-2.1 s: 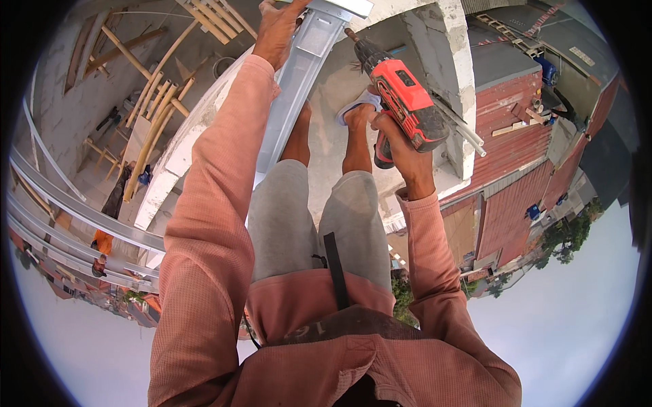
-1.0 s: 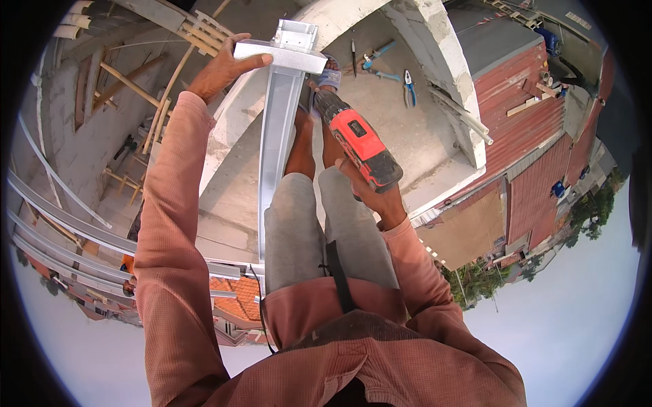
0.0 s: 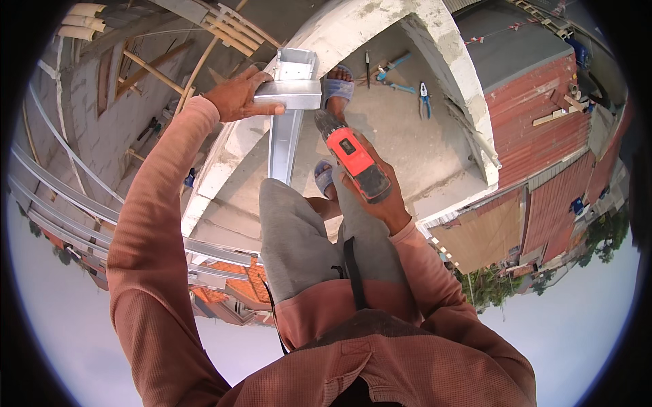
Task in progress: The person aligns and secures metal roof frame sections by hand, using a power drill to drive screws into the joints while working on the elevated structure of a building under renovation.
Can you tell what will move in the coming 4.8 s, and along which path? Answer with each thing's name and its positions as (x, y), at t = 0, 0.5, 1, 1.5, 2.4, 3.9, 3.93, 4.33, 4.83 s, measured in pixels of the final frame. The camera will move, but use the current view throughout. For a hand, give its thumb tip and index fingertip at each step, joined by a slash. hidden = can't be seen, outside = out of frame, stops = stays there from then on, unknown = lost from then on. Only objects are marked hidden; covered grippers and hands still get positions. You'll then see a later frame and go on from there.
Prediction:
red and black cordless drill: (350, 155) (344, 155) (337, 171) (318, 173) (317, 171) (314, 173) (313, 173) (314, 171) (317, 164)
short silver metal channel piece: (288, 95) (284, 93) (290, 88) (275, 72) (277, 81) (271, 77) (271, 78) (278, 77) (282, 77)
left hand: (283, 116)/(267, 77) (282, 111)/(265, 75) (289, 106)/(271, 73) (269, 89)/(267, 58) (270, 94)/(270, 63) (264, 90)/(263, 62) (265, 90)/(264, 62) (272, 88)/(268, 61) (280, 90)/(275, 64)
right hand: (342, 180)/(355, 134) (334, 181)/(347, 134) (322, 187)/(347, 150) (304, 189)/(328, 157) (301, 188)/(330, 152) (300, 189)/(324, 157) (300, 189)/(325, 156) (298, 188)/(327, 153) (301, 183)/(333, 145)

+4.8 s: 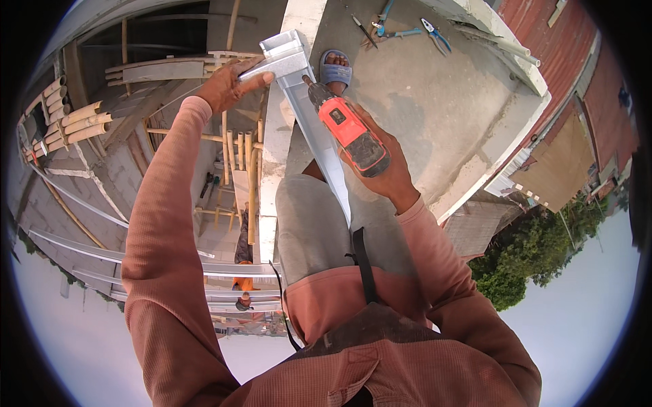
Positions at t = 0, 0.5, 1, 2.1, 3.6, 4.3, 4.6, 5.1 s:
short silver metal channel piece: (275, 67) (274, 67) (267, 68) (264, 71) (269, 69) (268, 73) (263, 83) (266, 74)
left hand: (276, 77)/(266, 62) (273, 77)/(263, 61) (267, 78)/(260, 61) (263, 83)/(256, 65) (270, 82)/(255, 63) (268, 83)/(254, 66) stops

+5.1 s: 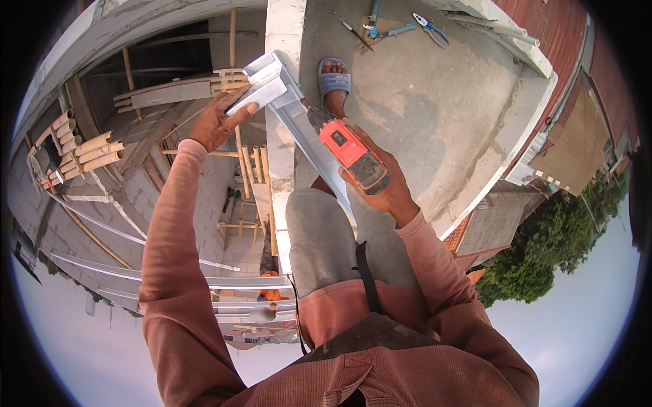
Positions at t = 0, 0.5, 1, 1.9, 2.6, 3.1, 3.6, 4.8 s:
red and black cordless drill: (347, 148) (342, 144) (343, 143) (356, 120) (349, 118) (332, 101) (301, 127) (297, 124)
short silver metal channel piece: (257, 97) (260, 97) (260, 96) hidden hidden hidden (268, 83) (261, 84)
left hand: (257, 110)/(247, 90) (259, 108)/(247, 88) (258, 106)/(248, 89) (252, 89)/(249, 81) (258, 92)/(249, 80) (259, 92)/(251, 73) (268, 96)/(261, 84) (264, 96)/(247, 86)
right hand: (340, 172)/(347, 125) (338, 169)/(344, 116) (339, 166)/(344, 114) (336, 141)/(343, 143) (328, 142)/(336, 133) (322, 134)/(324, 107) (306, 151)/(301, 105) (305, 136)/(305, 104)

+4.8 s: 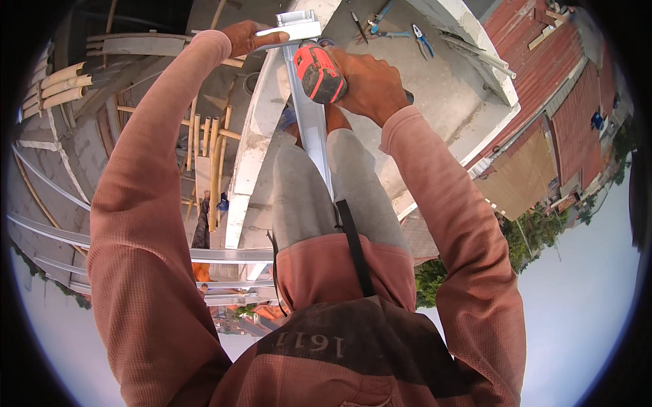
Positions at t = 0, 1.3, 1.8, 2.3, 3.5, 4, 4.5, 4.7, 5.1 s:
red and black cordless drill: (319, 73) (314, 93) (313, 102) (370, 145) (406, 118) (430, 125) (424, 141) (414, 150) (365, 168)
short silver metal channel piece: (289, 33) (285, 42) (284, 41) (258, 44) (280, 42) stops
small screw: hidden hidden hidden hidden hidden (385, 58) (362, 75) (352, 87) (305, 97)
left hand: (292, 42)/(263, 34) (281, 53)/(264, 37) (284, 46)/(267, 33) (249, 6)/(252, 12) (321, 3)/(319, 8) (383, 56)/(388, 60) (358, 74)/(365, 77) (349, 83)/(355, 87) (296, 98)/(307, 97)
right hand: (324, 85)/(331, 59) (333, 96)/(329, 62) (337, 106)/(332, 69) (358, 165)/(364, 138) (390, 119)/(386, 111) (416, 131)/(411, 116) (408, 154)/(399, 138) (395, 163)/(389, 148) (356, 179)/(358, 144)

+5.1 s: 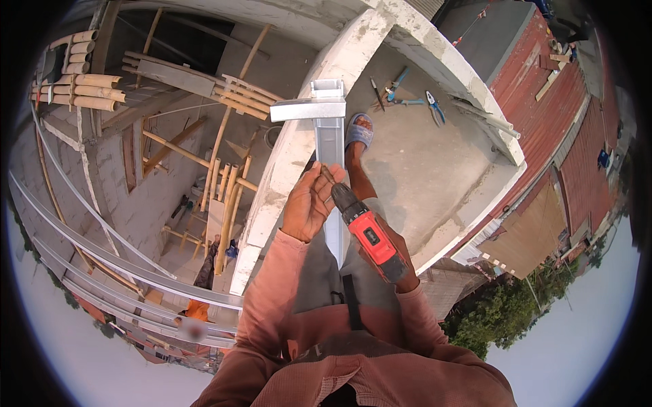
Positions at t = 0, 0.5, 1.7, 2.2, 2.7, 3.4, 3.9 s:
red and black cordless drill: (371, 236) (395, 220) (388, 161) (385, 155) (358, 151) (346, 160) (348, 156)
short silver metal channel piece: (308, 109) (320, 109) hidden hidden (341, 98) (334, 112) (339, 105)
small screw: (322, 166) (335, 159) hidden hidden hidden hidden hidden
left hand: (314, 166)/(324, 166) (299, 92)/(284, 75) (327, 87)/(332, 80) (333, 84)/(331, 72) (334, 84)/(327, 78) (323, 79)/(309, 90) (323, 86)/(314, 79)
right hand: (362, 245)/(366, 213) (373, 238)/(372, 224) (366, 177)/(369, 175) (364, 170)/(364, 160) (351, 169)/(356, 144) (343, 175)/(355, 141) (345, 174)/(352, 139)

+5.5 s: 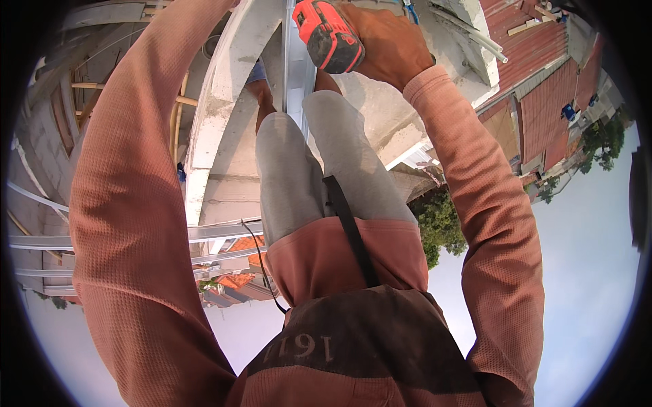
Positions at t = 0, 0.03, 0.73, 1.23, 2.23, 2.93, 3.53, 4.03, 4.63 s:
red and black cordless drill: (327, 36) (326, 36) (338, 83) (395, 95) (371, 37) (364, 80) (355, 132) hidden hidden
long silver metal channel beam: (296, 86) (296, 86) (296, 86) (296, 86) (296, 86) (284, 168) (307, 193) (297, 215) (294, 247)
short silver metal channel piece: hidden hidden hidden outside outside outside (324, 138) (228, 325) hidden
left hand: outside outside outside outside outside (241, 7)/(202, 5) (317, 198)/(315, 170) (301, 204)/(292, 188) (288, 239)/(288, 225)
right hand: (336, 43)/(341, 21) (335, 39)/(341, 20) (355, 95)/(356, 59) (390, 107)/(399, 89) (373, 47)/(372, 30) (319, 53)/(294, 51) (362, 82)/(318, 79) (337, 111)/(267, 130) (311, 136)/(234, 131)

